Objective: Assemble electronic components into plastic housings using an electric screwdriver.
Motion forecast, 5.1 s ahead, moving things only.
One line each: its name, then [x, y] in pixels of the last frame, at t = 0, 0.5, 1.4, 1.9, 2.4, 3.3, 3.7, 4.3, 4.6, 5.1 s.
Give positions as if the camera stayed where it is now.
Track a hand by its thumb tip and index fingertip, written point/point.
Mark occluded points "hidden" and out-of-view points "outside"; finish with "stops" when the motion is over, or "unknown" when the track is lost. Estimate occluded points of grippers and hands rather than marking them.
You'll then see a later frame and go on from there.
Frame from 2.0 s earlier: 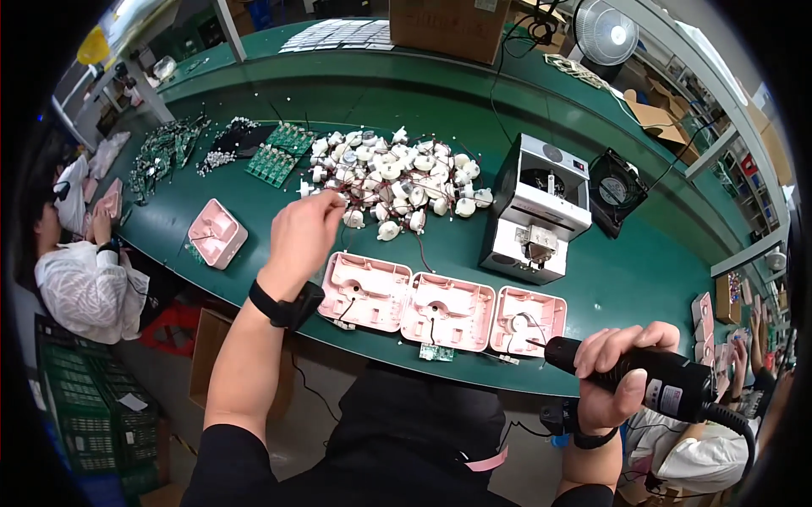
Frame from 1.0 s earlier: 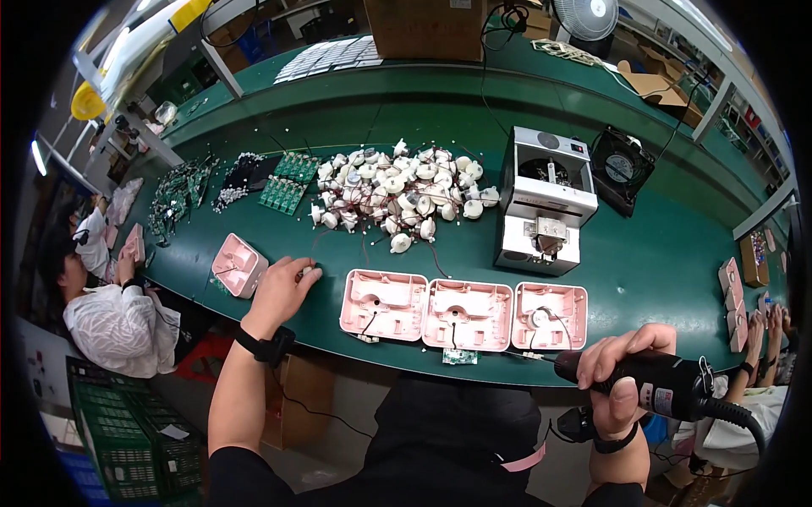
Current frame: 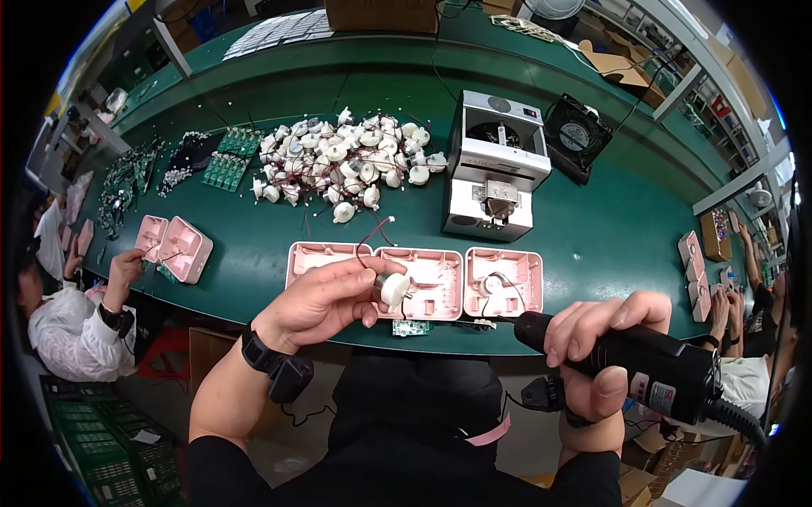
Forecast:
black electric screwdriver: [624, 361] [626, 250] [575, 248] [486, 242] [500, 239] [465, 237] [424, 242] [505, 257] [560, 311] [591, 156]
small white motor with wires: [259, 189] [259, 189] [259, 189] [259, 189] [259, 189] [259, 189] [259, 189] [259, 189] [269, 184] [249, 225]
left hand: [372, 277]/[399, 270] [391, 305]/[411, 289] [393, 299]/[407, 281] [400, 294]/[412, 268] [403, 296]/[411, 264] [394, 323]/[401, 251] [396, 317]/[400, 252] [345, 267]/[332, 217] [270, 196]/[266, 178] [255, 230]/[247, 215]
right hand: [615, 379]/[625, 309] [589, 227]/[608, 194] [541, 231]/[549, 196] [425, 245]/[455, 213] [443, 237]/[471, 207] [418, 241]/[442, 193] [372, 247]/[401, 210] [477, 254]/[494, 196] [544, 319]/[558, 250] [576, 118]/[577, 117]

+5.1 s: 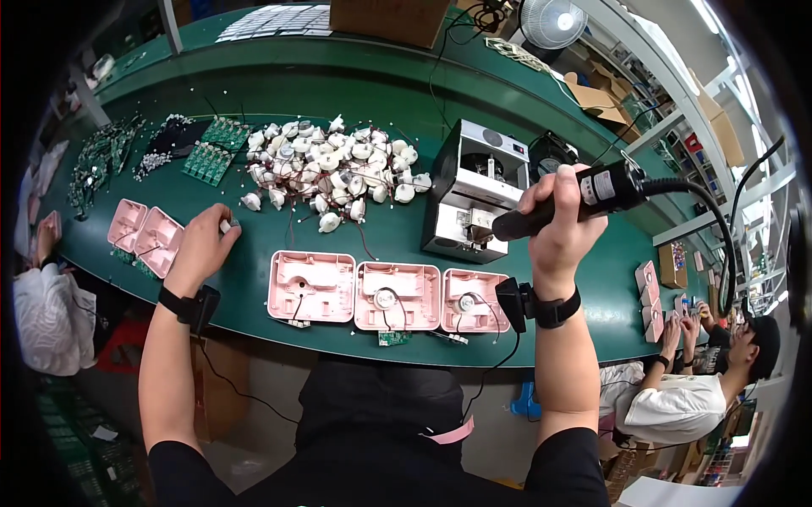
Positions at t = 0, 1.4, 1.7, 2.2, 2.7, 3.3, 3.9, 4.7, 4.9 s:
black electric screwdriver: [574, 203] [473, 323] [468, 317] [475, 291] [465, 281] [575, 214] [491, 270] [567, 332] [554, 354]
pink plastic housing: [312, 286] [312, 286] [326, 290] [389, 293] [391, 291] [438, 293] [431, 302] [425, 297] [434, 296]
pink plastic housing: [397, 297] [397, 297] [397, 297] [397, 297] [397, 297] [397, 297] [435, 299] [498, 301] [503, 310]
pink plastic housing: [475, 302] [475, 302] [475, 302] [475, 302] [475, 302] [475, 302] [475, 302] [544, 308] [556, 309]
small white motor with wires: [384, 299] [384, 299] [384, 299] [384, 299] [384, 299] [384, 299] hidden hidden [497, 312]
small white motor with wires: [226, 226] [294, 291] [308, 292] [375, 294] [380, 291] [425, 294] [421, 296] [414, 298] [424, 296]
left hand: [232, 232]/[225, 214] [301, 305]/[300, 280] [317, 308]/[313, 281] [382, 311]/[383, 281] [385, 308]/[388, 275] [418, 311]/[425, 272] [425, 304]/[432, 265] [410, 311]/[400, 268] [405, 327]/[395, 291]
right hand: [567, 170]/[566, 166] [435, 345]/[471, 267] [435, 329]/[465, 262] [437, 295]/[461, 251] [405, 282]/[439, 249] [564, 183]/[571, 173] [450, 262]/[475, 237] [554, 323]/[564, 287] [544, 345]/[552, 327]

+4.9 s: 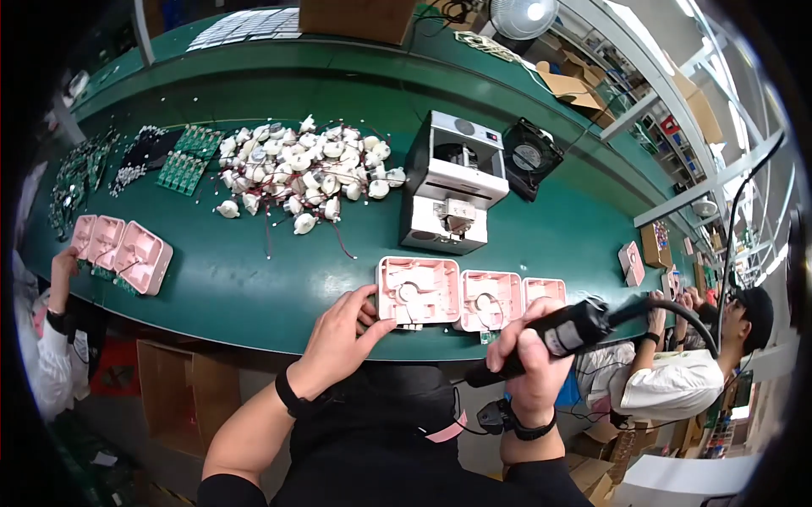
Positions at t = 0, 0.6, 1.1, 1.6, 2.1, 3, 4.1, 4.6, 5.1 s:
black electric screwdriver: [546, 342] [578, 329] [594, 360] [569, 346] [535, 354] [523, 324] [572, 330] [573, 325] [573, 323]
pink plastic housing: [417, 290] [513, 294] [580, 265] stops
pink plastic housing: [490, 302] [579, 302] [610, 283] stops
pink plastic housing: [544, 297] [619, 300] [631, 293] stops
pink plastic housing: [143, 257] [143, 257] [143, 257] [143, 257] [143, 257] [396, 301] [455, 299] stops
pink plastic housing: [105, 242] [105, 242] [105, 242] [105, 242] [105, 242] [309, 295] [387, 288] stops
pink plastic housing: [84, 236] [84, 236] [84, 236] [84, 236] [89, 234] [228, 278] [292, 281] stops
small white motor with wires: [483, 303] [576, 303] [609, 283] stops
small white motor with wires: [407, 292] [517, 296] [581, 264] stops
small white motor with wires: [228, 209] [228, 209] [228, 209] [228, 209] [228, 209] [228, 209] [217, 224] [260, 196] [246, 107]
left hand: [391, 326]/[378, 289] [466, 328]/[450, 288] [536, 308]/[527, 273] [179, 231]/[166, 213] [101, 243]/[97, 239] [266, 292]/[256, 269] [218, 227]/[221, 214] [271, 175]/[283, 182] [261, 85]/[281, 88]
right hand: [535, 333]/[542, 315] [567, 318]/[573, 324] [587, 342]/[597, 337] [552, 336]/[547, 349] [509, 351]/[513, 344] [507, 302]/[525, 287] [578, 312]/[584, 303] [575, 297]/[580, 289] unknown

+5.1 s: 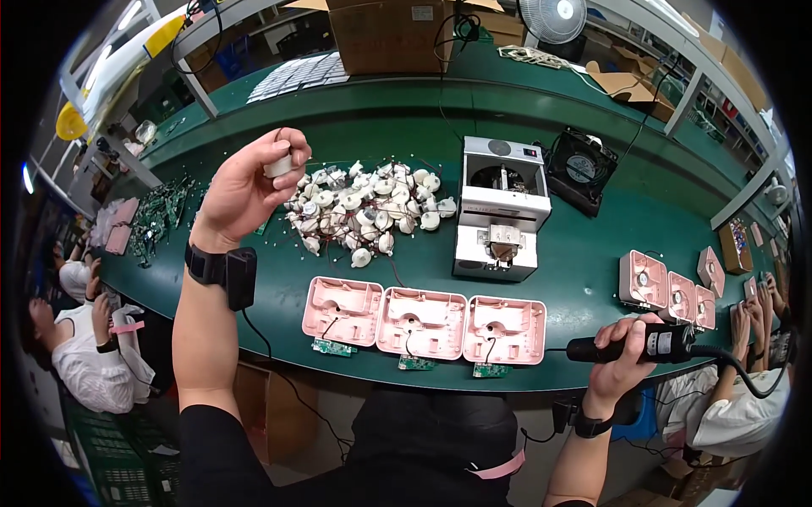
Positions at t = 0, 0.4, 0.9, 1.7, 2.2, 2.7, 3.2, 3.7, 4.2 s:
black electric screwdriver: [629, 350] [628, 348] [626, 352] [628, 354] [628, 393] [604, 382] [626, 414] [662, 392] [580, 190]
small white motor with wires: [279, 164] [309, 216] [285, 196] [486, 341] [458, 342] [469, 342] [497, 328] [496, 322] [493, 321]
left hand: [282, 145]/[302, 144] [317, 199]/[318, 207] [283, 186]/[289, 192] [486, 352]/[495, 334] [459, 358]/[474, 333] [471, 365]/[481, 339] [496, 343]/[504, 315] [485, 335]/[498, 307] [488, 345]/[497, 314]

